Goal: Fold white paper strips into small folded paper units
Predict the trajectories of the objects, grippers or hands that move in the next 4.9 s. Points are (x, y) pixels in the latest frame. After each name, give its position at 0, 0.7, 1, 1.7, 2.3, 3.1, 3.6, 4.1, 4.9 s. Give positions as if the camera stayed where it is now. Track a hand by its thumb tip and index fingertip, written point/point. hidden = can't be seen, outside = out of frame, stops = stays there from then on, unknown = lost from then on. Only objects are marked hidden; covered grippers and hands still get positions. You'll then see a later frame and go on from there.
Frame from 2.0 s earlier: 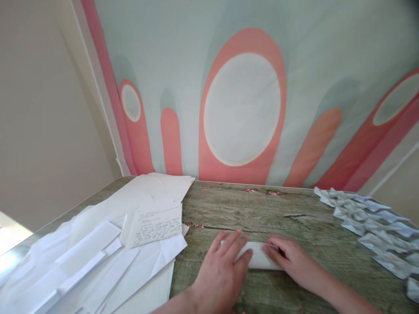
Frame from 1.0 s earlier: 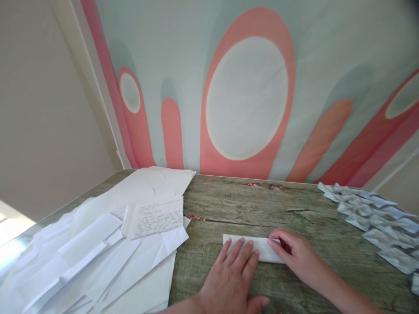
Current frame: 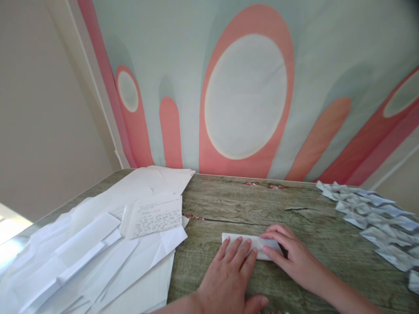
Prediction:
folded white paper with handwriting inside: (253, 247) (253, 247) (254, 247) (253, 248) (254, 248) (252, 243) (250, 236) stops
right hand: (265, 248)/(261, 242) (266, 252)/(261, 244) (265, 251)/(261, 243) (265, 250)/(262, 243) (266, 251)/(261, 243) (261, 257)/(253, 250) (261, 251)/(251, 243) (259, 255)/(250, 245) (262, 268)/(250, 249)

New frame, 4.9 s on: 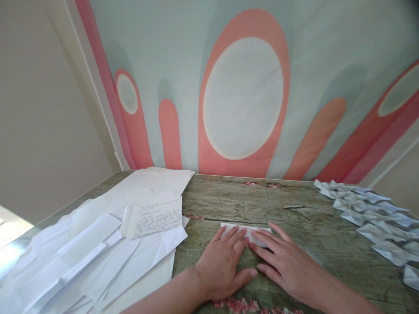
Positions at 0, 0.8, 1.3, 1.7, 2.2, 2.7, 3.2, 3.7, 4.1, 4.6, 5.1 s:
right hand: (260, 265)/(248, 247) (295, 258)/(276, 254) (271, 252)/(255, 247) (270, 252)/(255, 247) (269, 253)/(255, 248) (268, 255)/(254, 248) (276, 256)/(261, 249) (282, 257)/(265, 250) (284, 258)/(268, 250) (285, 257)/(269, 249) (288, 254)/(276, 249)

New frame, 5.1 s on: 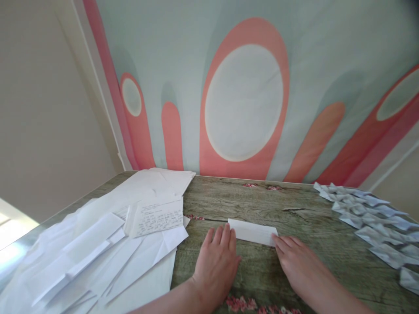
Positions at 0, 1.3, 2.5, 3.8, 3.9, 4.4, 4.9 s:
folded white paper with handwriting inside: (253, 233) (253, 233) (248, 243) (248, 236) (246, 232) stops
left hand: (241, 257)/(235, 234) (250, 266)/(247, 241) (238, 254)/(247, 244) (235, 250)/(242, 252) (237, 247)/(240, 252) (235, 236)/(230, 247) (269, 283)/(261, 241)
right hand: (287, 255)/(275, 250) (271, 243)/(269, 227) (268, 270)/(256, 258) (273, 249)/(260, 247) (270, 247)/(261, 247) (264, 235)/(273, 246) (264, 234)/(272, 244)

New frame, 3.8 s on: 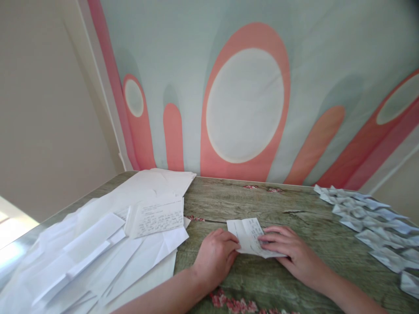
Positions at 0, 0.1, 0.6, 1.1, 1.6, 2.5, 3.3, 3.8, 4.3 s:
left hand: (236, 251)/(243, 253) (238, 249)/(240, 254) (236, 238)/(231, 248) (270, 285)/(262, 243) (272, 289)/(262, 241) (270, 283)/(261, 243) (269, 283)/(260, 242) unknown
right hand: (274, 251)/(260, 249) (271, 250)/(262, 249) (265, 237)/(274, 248) (265, 236)/(272, 246) (268, 233)/(270, 230) (263, 223)/(260, 229) (264, 224)/(262, 230) (262, 231)/(254, 227) (260, 235)/(252, 228)

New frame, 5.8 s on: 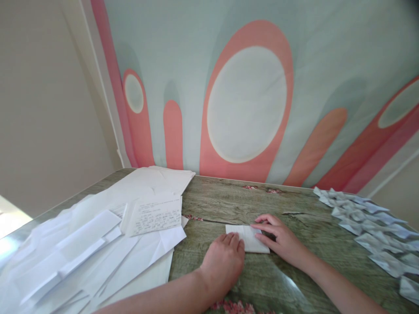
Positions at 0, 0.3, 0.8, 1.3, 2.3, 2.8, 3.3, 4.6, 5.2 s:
left hand: (241, 254)/(244, 244) (248, 260)/(245, 246) (249, 260)/(247, 247) (252, 262)/(248, 245) (255, 266)/(251, 245) (246, 256)/(249, 247) (244, 256)/(249, 248) (246, 255)/(248, 245) (249, 258)/(248, 244)

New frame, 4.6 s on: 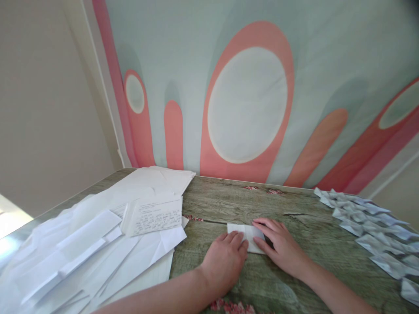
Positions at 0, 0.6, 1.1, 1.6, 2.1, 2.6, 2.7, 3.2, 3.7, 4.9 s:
folded white paper with handwriting inside: (248, 238) (248, 238) (244, 229) stops
left hand: (246, 256)/(248, 246) (250, 259)/(248, 245) (249, 253)/(246, 240) (250, 254)/(246, 238) (250, 255)/(247, 238) (250, 255)/(247, 238) (250, 256)/(247, 238) (252, 258)/(247, 239) (251, 262)/(249, 247) (235, 260)/(233, 249)
right hand: (257, 238)/(251, 226) (260, 236)/(253, 226) (262, 249)/(243, 243) (263, 250)/(246, 249) (270, 254)/(262, 255) (270, 247)/(262, 250) (267, 245)/(255, 244) (260, 247)/(247, 240) (259, 248)/(247, 242) (262, 251)/(244, 243)

